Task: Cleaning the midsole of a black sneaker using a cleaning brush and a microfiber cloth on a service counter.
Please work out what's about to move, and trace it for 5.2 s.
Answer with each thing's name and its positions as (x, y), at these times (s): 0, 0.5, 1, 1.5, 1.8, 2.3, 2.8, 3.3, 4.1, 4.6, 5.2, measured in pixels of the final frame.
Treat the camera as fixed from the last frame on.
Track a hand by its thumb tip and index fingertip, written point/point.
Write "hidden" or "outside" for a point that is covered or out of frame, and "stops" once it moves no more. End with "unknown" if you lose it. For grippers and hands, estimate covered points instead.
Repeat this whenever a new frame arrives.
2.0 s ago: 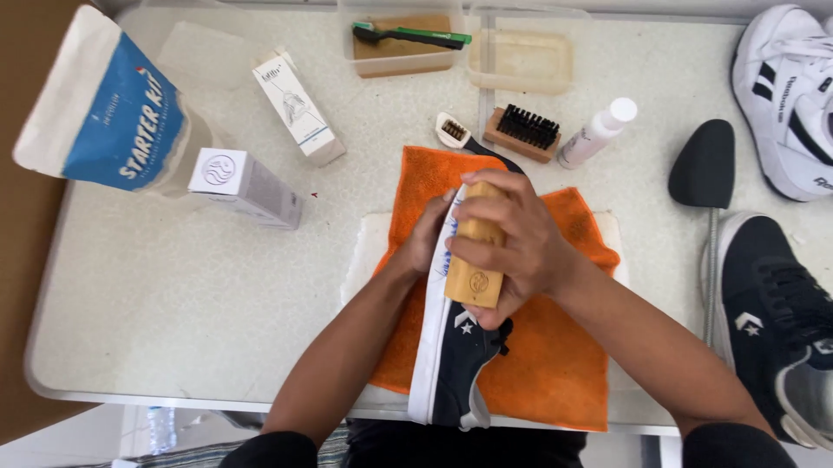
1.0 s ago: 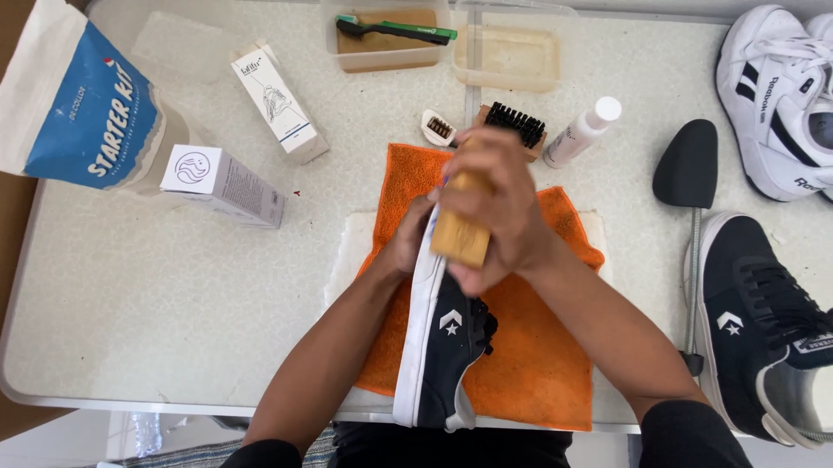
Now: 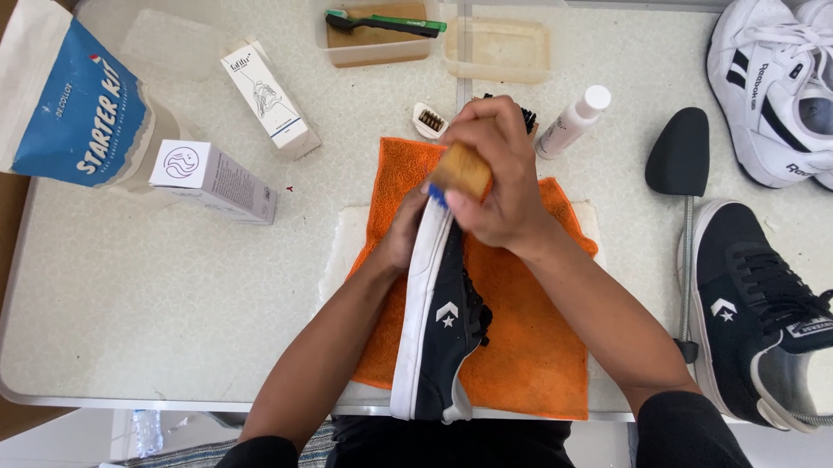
wooden brush with blue bristles: (463, 169) (465, 173) (463, 140) (454, 186) (445, 190) (451, 188) (447, 167) (425, 245) (453, 184) (454, 152) (458, 144)
left hand: (429, 192)/(459, 196) (431, 183)/(462, 180) (432, 183)/(450, 197) (429, 183)/(450, 196) (434, 182)/(449, 195) (429, 183)/(452, 204) (415, 187)/(436, 205) (386, 209)/(403, 220) (391, 216)/(406, 224) (431, 185)/(446, 196) (429, 181)/(446, 198)
right hand: (445, 195)/(440, 146) (445, 202)/(439, 158) (457, 142)/(445, 131) (435, 218)/(427, 171) (425, 228)/(419, 178) (428, 228)/(430, 179) (416, 200)/(428, 149) (413, 305)/(380, 256) (427, 224)/(426, 177) (433, 173)/(435, 137) (451, 143)/(443, 133)

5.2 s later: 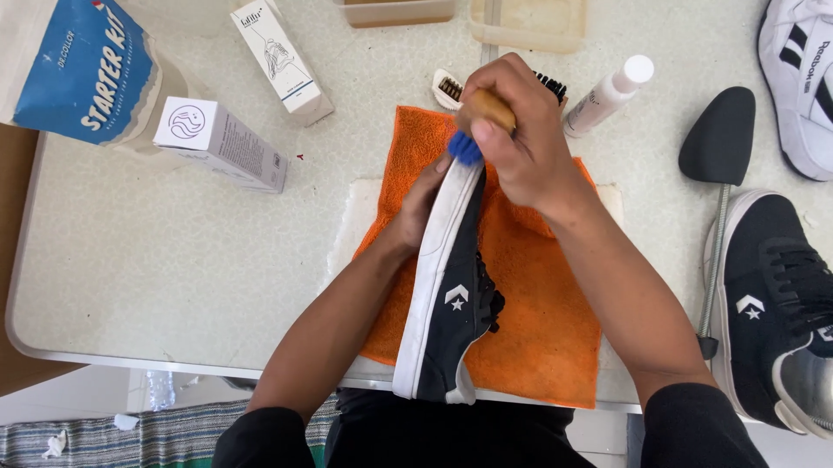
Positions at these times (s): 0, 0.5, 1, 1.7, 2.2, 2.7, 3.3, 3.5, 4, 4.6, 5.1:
wooden brush with blue bristles: (484, 120) (485, 121) (484, 138) (481, 154) (486, 120) (448, 198) (476, 145) (454, 186) (487, 122) (440, 210) (468, 153)
left hand: (448, 160)/(465, 178) (453, 165)/(468, 181) (453, 164)/(474, 176) (452, 164)/(503, 140) (458, 163)/(495, 151) (450, 153)/(473, 165) (443, 155)/(467, 157) (408, 173)/(431, 171) (406, 190)/(430, 183) (458, 169)/(493, 152) (453, 166)/(491, 140)
right hand: (477, 118)/(468, 108) (485, 119)/(470, 116) (471, 142)/(457, 124) (466, 191)/(458, 137) (471, 132)/(478, 106) (436, 258)/(417, 191) (444, 195)/(448, 129) (438, 239)/(417, 175) (450, 161)/(459, 102) (423, 275)/(401, 229) (443, 199)/(442, 134)

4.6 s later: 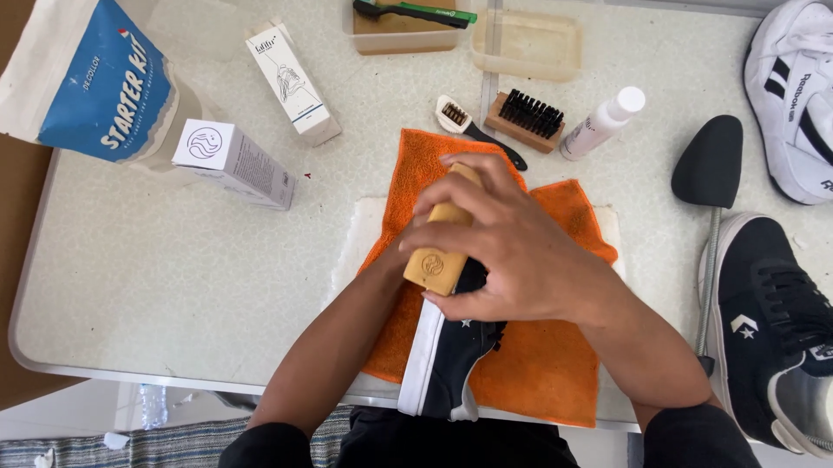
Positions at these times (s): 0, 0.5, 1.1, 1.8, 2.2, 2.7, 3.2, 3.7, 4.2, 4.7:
wooden brush with blue bristles: (442, 231) (471, 178) (451, 223) (449, 222) (451, 219) (483, 178) (486, 159) (483, 149) (492, 149) (480, 144)
left hand: (460, 191)/(494, 175) (455, 188)/(492, 164) (455, 180)/(498, 160) (449, 190)/(486, 182) (459, 186)/(495, 168) (451, 193)/(482, 193) (449, 190)/(475, 200) (448, 189)/(481, 186) (443, 189)/(479, 166) (449, 189)/(485, 164)
right hand: (426, 294)/(405, 249) (446, 221)/(446, 159) (434, 295)/(412, 241) (431, 291)/(407, 241) (432, 281)/(408, 230) (467, 212)/(455, 168) (471, 180)/(469, 147) (471, 164)/(464, 139) (510, 146)/(471, 126) (486, 144)/(471, 133)

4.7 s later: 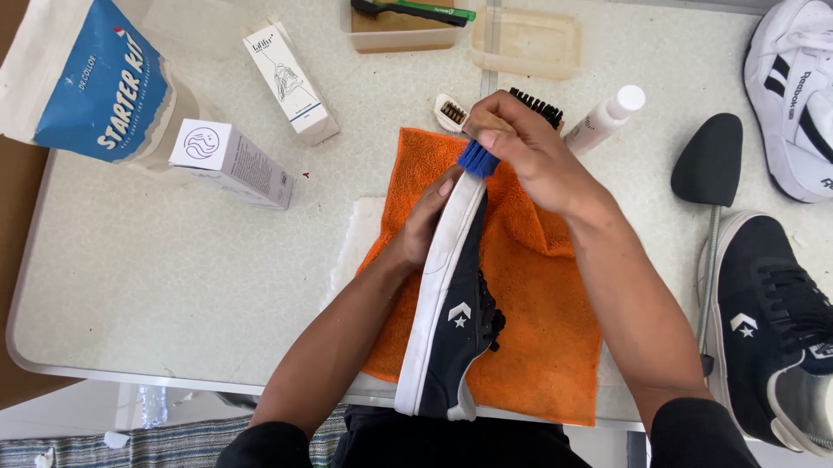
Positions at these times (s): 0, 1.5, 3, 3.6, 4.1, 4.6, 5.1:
wooden brush with blue bristles: (483, 139) (482, 154) (467, 194) (478, 160) (480, 182) (468, 209) (482, 192)
left hand: (452, 184)/(487, 159) (464, 185)/(485, 189) (460, 184)/(489, 177) (461, 194)/(488, 184) (459, 189)/(485, 163) (451, 195)/(476, 187) (454, 189)/(485, 182)
right hand: (490, 139)/(474, 127) (464, 175)/(459, 137) (442, 237)/(439, 178) (464, 189)/(458, 143) (458, 219)/(444, 172) (450, 253)/(434, 210) (461, 231)/(452, 190)

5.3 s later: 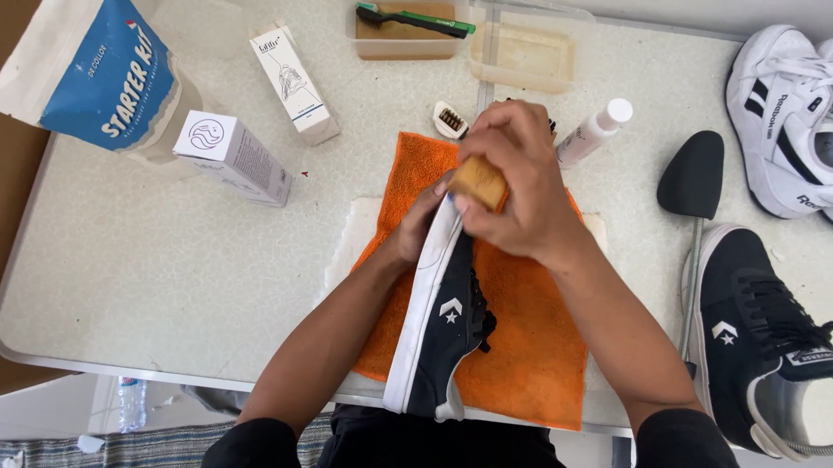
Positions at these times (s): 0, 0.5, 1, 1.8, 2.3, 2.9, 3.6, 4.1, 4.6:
wooden brush with blue bristles: (478, 181) (466, 200) (454, 221) (463, 200) (489, 159) (487, 166) (474, 146) (471, 159) (481, 178)
left hand: (445, 189)/(476, 184) (446, 189)/(467, 202) (447, 194)/(473, 200) (442, 196)/(471, 194) (447, 193)/(478, 182) (453, 189)/(488, 175) (453, 197)/(485, 191) (452, 195)/(484, 189) (443, 177)/(485, 169)
right hand: (456, 201)/(460, 167) (439, 225)/(451, 181) (430, 260)/(430, 209) (431, 232)/(435, 187) (466, 170)/(465, 140) (468, 184)/(473, 136) (457, 148)/(457, 125) (449, 185)/(451, 140) (466, 190)/(439, 157)

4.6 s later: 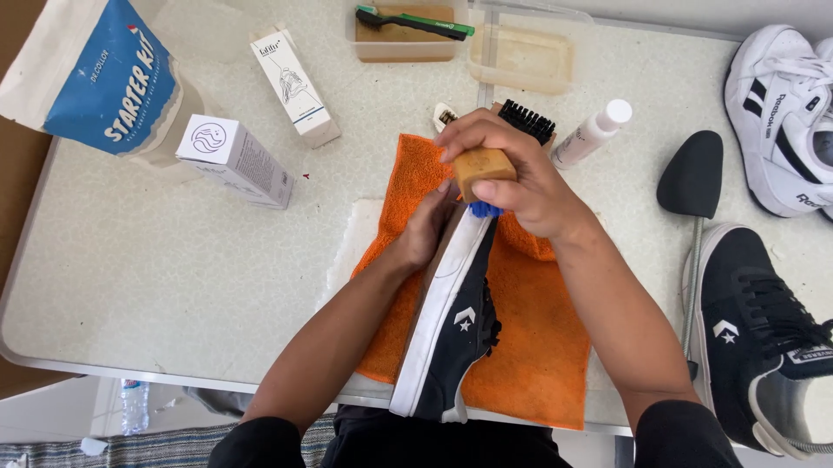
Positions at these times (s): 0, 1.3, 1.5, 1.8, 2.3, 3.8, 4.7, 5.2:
black Converse sneaker with white sole: (450, 300) (435, 294) (437, 294) (440, 294) (444, 283) (439, 294) (438, 299) (435, 303)
wooden brush with blue bristles: (484, 175) (483, 154) (487, 157) (493, 144) (416, 400) (472, 209) (470, 228) (441, 280)
left hand: (444, 175)/(486, 166) (436, 172)/(459, 208) (445, 166)/(460, 208) (443, 182)/(471, 193) (448, 172)/(497, 174) (450, 179)/(489, 179) stops
right hand: (469, 188)/(442, 155) (480, 154)/(481, 124) (491, 158)/(477, 125) (471, 149)/(482, 110) (330, 386)/(337, 413) (441, 270)/(439, 208) (450, 292)/(442, 232) (420, 346)/(409, 287)

